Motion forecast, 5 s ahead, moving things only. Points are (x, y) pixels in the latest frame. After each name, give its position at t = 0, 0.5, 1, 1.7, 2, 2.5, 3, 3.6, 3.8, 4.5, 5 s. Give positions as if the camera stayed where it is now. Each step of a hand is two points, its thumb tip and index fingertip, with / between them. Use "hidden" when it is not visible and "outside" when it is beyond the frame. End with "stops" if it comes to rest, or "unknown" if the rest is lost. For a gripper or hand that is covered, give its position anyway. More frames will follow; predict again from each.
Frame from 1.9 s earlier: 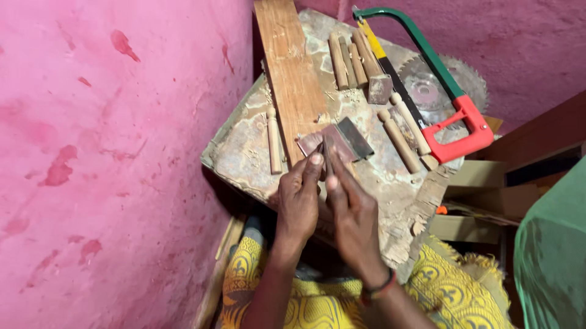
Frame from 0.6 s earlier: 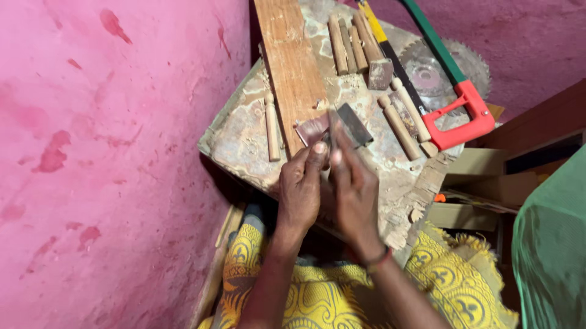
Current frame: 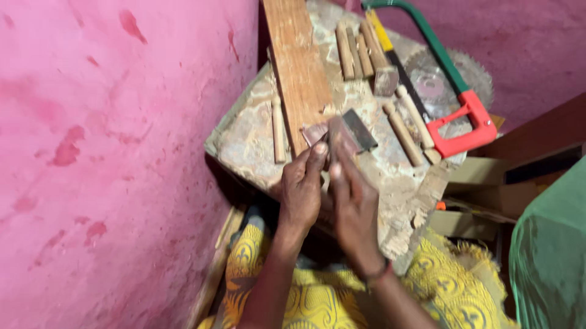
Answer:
wide steel chisel: (323, 141) (334, 135) (337, 132) (333, 132) (334, 132) (340, 135) (333, 133) (336, 134) (331, 134) (340, 135) (334, 136)
thin brown sharpening stone: (333, 143) (342, 120) (344, 124) (342, 126) (340, 130) (346, 114) (340, 125) (343, 119) (338, 137) (344, 118) (340, 135)
left hand: (321, 149)/(336, 144) (328, 141)/(341, 148) stops
right hand: (338, 160)/(341, 132) (342, 150)/(344, 123) (343, 149)/(347, 121) (345, 148)/(352, 121) (345, 150)/(348, 120) (348, 144)/(350, 119) (344, 143)/(348, 117) (345, 146)/(349, 122) (342, 149)/(347, 121) (346, 155)/(349, 128) (343, 150)/(348, 119)

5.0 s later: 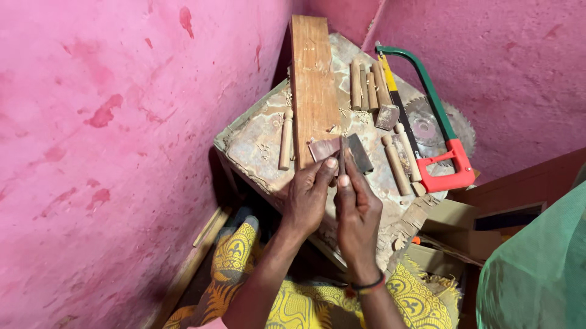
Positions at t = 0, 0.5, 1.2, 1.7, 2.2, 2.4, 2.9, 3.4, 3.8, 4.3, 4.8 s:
thin brown sharpening stone: (342, 155) (345, 148) (343, 151) (342, 153) (347, 140) (344, 149) (338, 157) (344, 143) (342, 157) (344, 149) (349, 142)
right hand: (344, 169)/(351, 144) (345, 168)/(352, 145) (344, 170)/(351, 147) (346, 162)/(353, 142) (348, 169)/(352, 148) (342, 181)/(349, 157) (341, 169)/(348, 147) stops

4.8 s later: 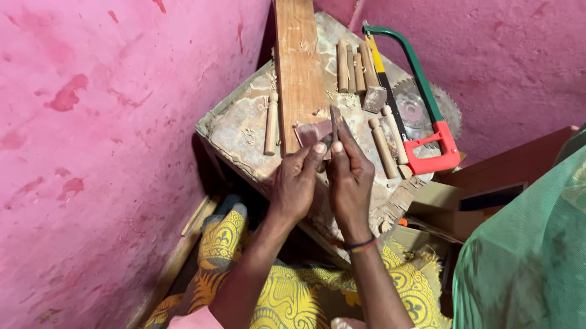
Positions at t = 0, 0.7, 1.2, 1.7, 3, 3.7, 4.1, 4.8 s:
thin brown sharpening stone: (334, 124) (331, 138) (336, 125) (337, 131) (330, 130) (326, 141) (331, 131) (326, 130)

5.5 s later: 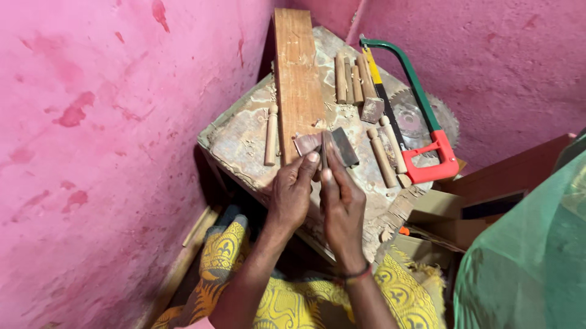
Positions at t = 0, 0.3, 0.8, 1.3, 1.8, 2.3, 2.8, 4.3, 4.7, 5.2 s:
wide steel chisel: (317, 151) (317, 150) (317, 152) (323, 153) (317, 154) (319, 157) (319, 155) (307, 189) (311, 203) (310, 208)
thin brown sharpening stone: (324, 151) (324, 151) (325, 149) (331, 136) (326, 149) (328, 151) (330, 140) (373, 144) (325, 159) (316, 165)
left hand: (314, 157)/(326, 159) (314, 156)/(326, 155) (313, 157)/(323, 164) (314, 156)/(327, 163) (311, 159)/(322, 171) (311, 159)/(324, 167) (313, 156)/(321, 173) (298, 162)/(324, 180) (308, 175)/(324, 201) (309, 181)/(321, 205)
right hand: (329, 157)/(334, 138) (327, 166)/(332, 142) (329, 157)/(333, 137) (329, 161)/(332, 138) (327, 166)/(331, 145) (329, 164)/(333, 141) (330, 166)/(331, 146) (380, 163)/(378, 138) (358, 170)/(322, 154) (343, 177)/(313, 157)

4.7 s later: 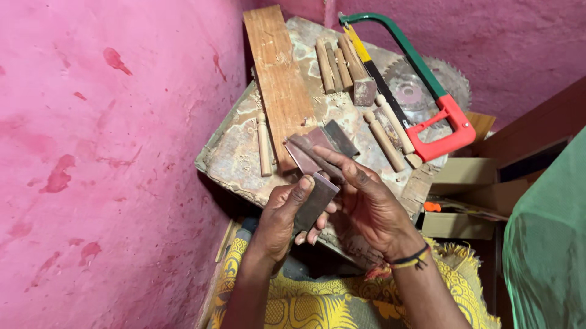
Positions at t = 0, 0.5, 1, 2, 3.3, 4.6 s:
wide steel chisel: (313, 205) (314, 209) (310, 217) (308, 204) (303, 183) (282, 178)
thin brown sharpening stone: (316, 157) (308, 165) (306, 158) (341, 145) (339, 146) (313, 152)
left hand: (303, 177)/(328, 199) (306, 183)/(327, 203) (304, 182)/(318, 210) (295, 171)/(329, 189) (327, 185)/(311, 153) (284, 186)/(285, 150)
right hand: (351, 163)/(315, 151) (335, 175)/(306, 156) (320, 190)/(305, 146) (366, 144)/(341, 133) (353, 155)/(328, 141) (329, 165)/(294, 151)

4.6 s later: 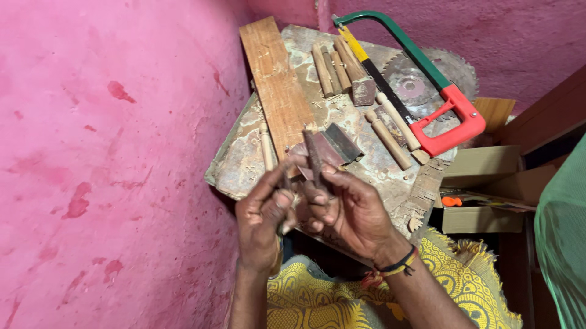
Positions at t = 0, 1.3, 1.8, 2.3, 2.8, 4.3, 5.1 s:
wide steel chisel: (285, 186) (302, 155) (314, 158) (318, 161) stops
thin brown sharpening stone: (313, 157) (311, 147) (316, 140) (318, 142) (321, 147) (322, 152) (319, 142)
left hand: (285, 193)/(286, 157) (300, 162)/(317, 169) (306, 164)/(320, 182) (313, 170)/(328, 176) (314, 171)/(326, 172) (317, 173)/(330, 180) (312, 171)/(322, 184)
right hand: (329, 169)/(295, 158) (320, 165)/(315, 139) (322, 164)/(319, 143) stops

